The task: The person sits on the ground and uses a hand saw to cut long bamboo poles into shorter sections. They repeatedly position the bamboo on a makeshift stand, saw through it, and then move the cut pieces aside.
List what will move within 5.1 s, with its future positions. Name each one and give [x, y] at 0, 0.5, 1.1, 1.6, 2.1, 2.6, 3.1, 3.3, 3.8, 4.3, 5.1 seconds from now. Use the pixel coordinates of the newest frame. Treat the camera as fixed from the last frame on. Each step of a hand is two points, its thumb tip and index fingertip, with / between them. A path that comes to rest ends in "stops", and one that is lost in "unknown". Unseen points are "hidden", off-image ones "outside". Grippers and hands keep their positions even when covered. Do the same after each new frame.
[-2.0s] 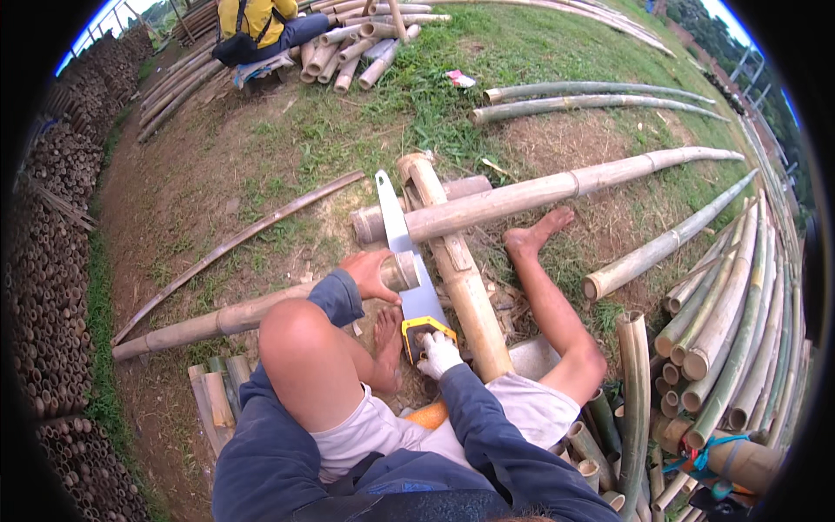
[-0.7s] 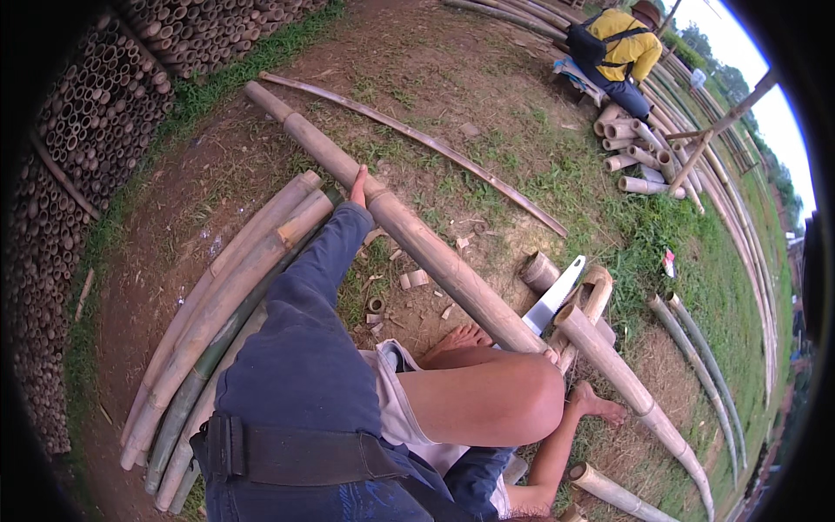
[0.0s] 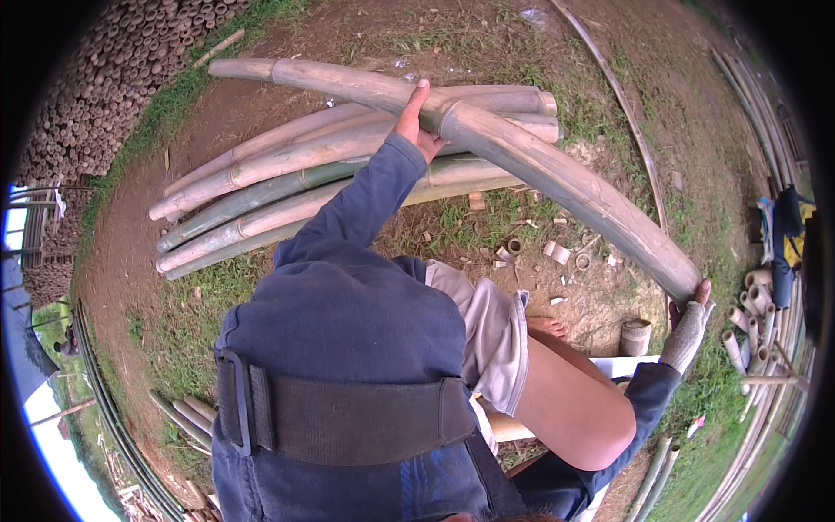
short bamboo section: [446, 117] [358, 69] [379, 85] [379, 85] hidden hidden hidden hidden hidden hidden hidden
long bamboo pole: [590, 498] [590, 498] [590, 498] [590, 498] [584, 501] [582, 510] [616, 469] [609, 444] [585, 470] [586, 474] [613, 446]
left hand: [425, 81]/[436, 94] [303, 65]/[323, 74] [360, 59]/[339, 64] [596, 210]/[616, 193] [599, 393]/[634, 387] [608, 397]/[619, 391] [652, 228]/[642, 230] [658, 290]/[682, 288] [586, 433]/[620, 435] [588, 437]/[604, 426] [637, 346]/[662, 358]
right hand: [710, 286]/[700, 282] [671, 231]/[666, 214] [599, 469]/[605, 454] [528, 405]/[536, 416] [518, 349]/[524, 354] [522, 365]/[530, 367] [532, 365]/[540, 363] [530, 365]/[538, 365] [533, 376]/[541, 377] [522, 373]/[529, 374] [512, 355]/[521, 356]

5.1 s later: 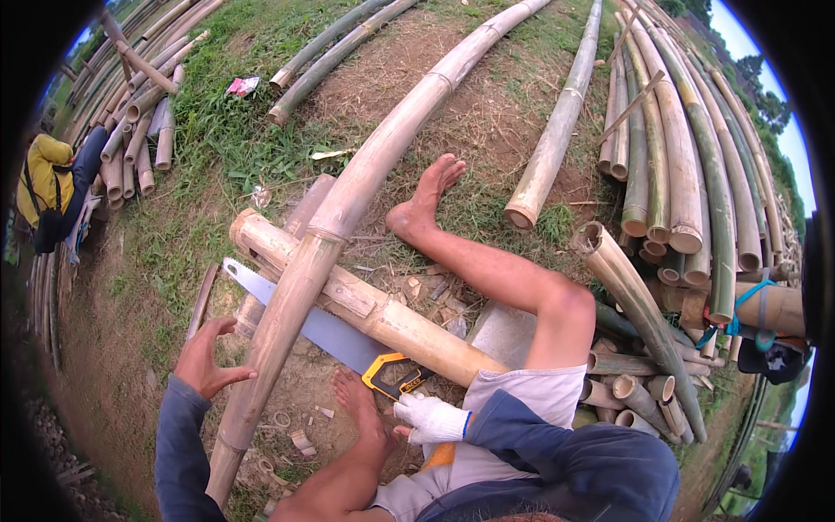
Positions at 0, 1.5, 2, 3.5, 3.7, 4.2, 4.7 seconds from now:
long bamboo pole: [344, 206] [351, 186] [323, 245] [295, 298] stops
thin bamboo measuring strip: [201, 307] [201, 307] [201, 307] [185, 400] [182, 428] [228, 496] [233, 494]
left hand: [257, 378]/[228, 317] [257, 448]/[227, 404] [289, 390]/[249, 337] [208, 376]/[192, 367] [208, 405]/[190, 394] [264, 421]/[247, 408] [286, 442]/[258, 433]
right hand: [400, 432]/[392, 412] [401, 420]/[398, 402] [408, 413]/[407, 395] [401, 408]/[396, 391] [379, 417]/[362, 392] [295, 414]/[247, 391] [361, 344]/[309, 339]

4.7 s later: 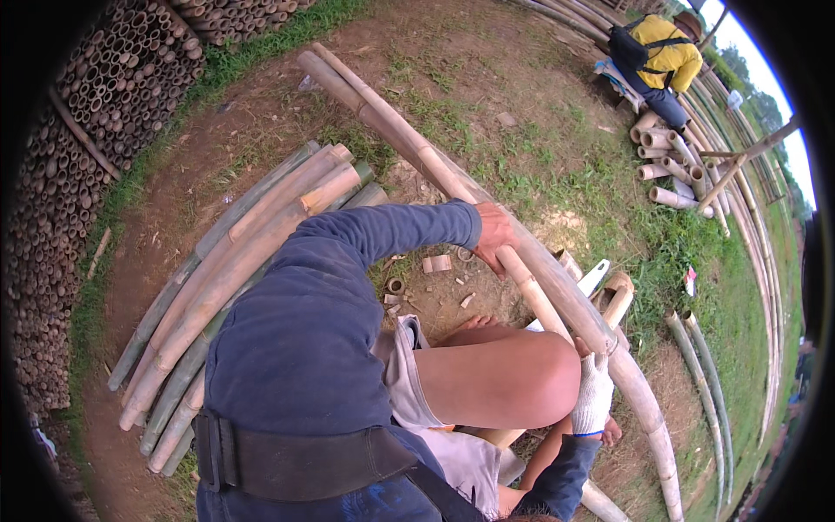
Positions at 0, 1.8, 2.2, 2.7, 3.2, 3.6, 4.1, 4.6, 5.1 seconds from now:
thin bamboo measuring strip: [463, 194] [498, 208] [500, 205] [504, 207] [508, 211] [507, 213] [510, 221] [507, 220] [521, 223]
hand saw with yellow and black handle: [587, 284] [587, 284] [594, 279] [502, 375] [534, 457] [617, 457] [619, 406] [626, 390] [623, 384]
left hand: [499, 281]/[502, 249] [560, 301]/[567, 269] [560, 300]/[570, 268] [562, 298]/[572, 268] [559, 294]/[569, 265] [557, 289]/[564, 261] [552, 285]/[558, 258] [549, 283]/[558, 256] [553, 272]/[560, 250]
right hand: [566, 376]/[583, 343] [460, 370]/[481, 362] [456, 375]/[482, 367] [439, 385]/[468, 378] outside/[505, 519] [547, 495]/[559, 494] [561, 446]/[571, 442] [565, 426]/[581, 421] [580, 413]/[590, 415]

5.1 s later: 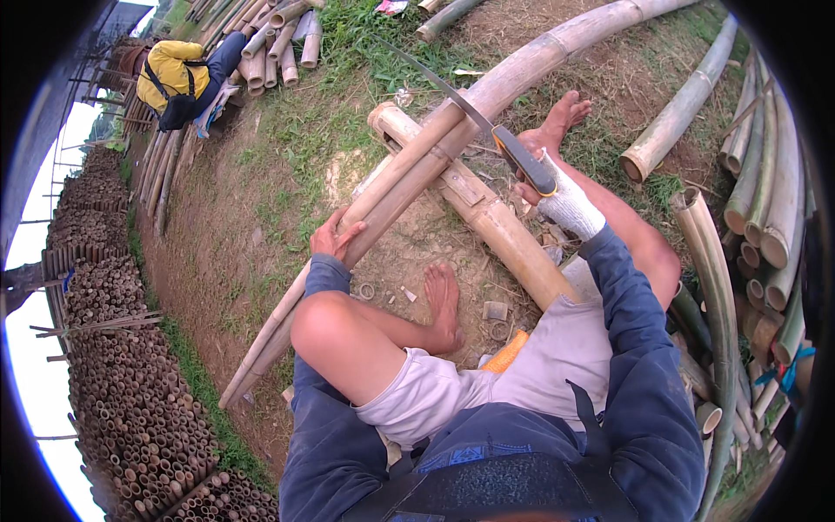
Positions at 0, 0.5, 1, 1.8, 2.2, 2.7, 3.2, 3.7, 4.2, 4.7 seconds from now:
long bamboo pole: [424, 170] [437, 149] [439, 156] [402, 188] [407, 191] [406, 188] [415, 168] [410, 172] [406, 182] [405, 192]
thin bamboo measuring strip: [339, 231] [284, 257] stops
hand saw with yellow and black handle: [483, 123] [563, 111] [500, 140] [425, 205] [441, 299] [451, 268] [413, 164] [412, 173] [448, 224] [443, 308]
left hand: [363, 222]/[346, 208] [404, 192]/[379, 159] [402, 227]/[382, 184] [395, 240]/[364, 193] [393, 237]/[366, 203] [395, 236]/[366, 202] [390, 216]/[372, 198] [402, 228]/[373, 200] [397, 231]/[367, 201] [393, 236]/[363, 205]
right hand: [521, 185]/[528, 166] [600, 189]/[600, 174] [553, 220]/[559, 198] [462, 260]/[464, 227] [537, 345]/[537, 317] [528, 313]/[528, 284] [470, 221]/[468, 197] [472, 230]/[473, 208] [502, 268]/[498, 242] [551, 352]/[553, 325]

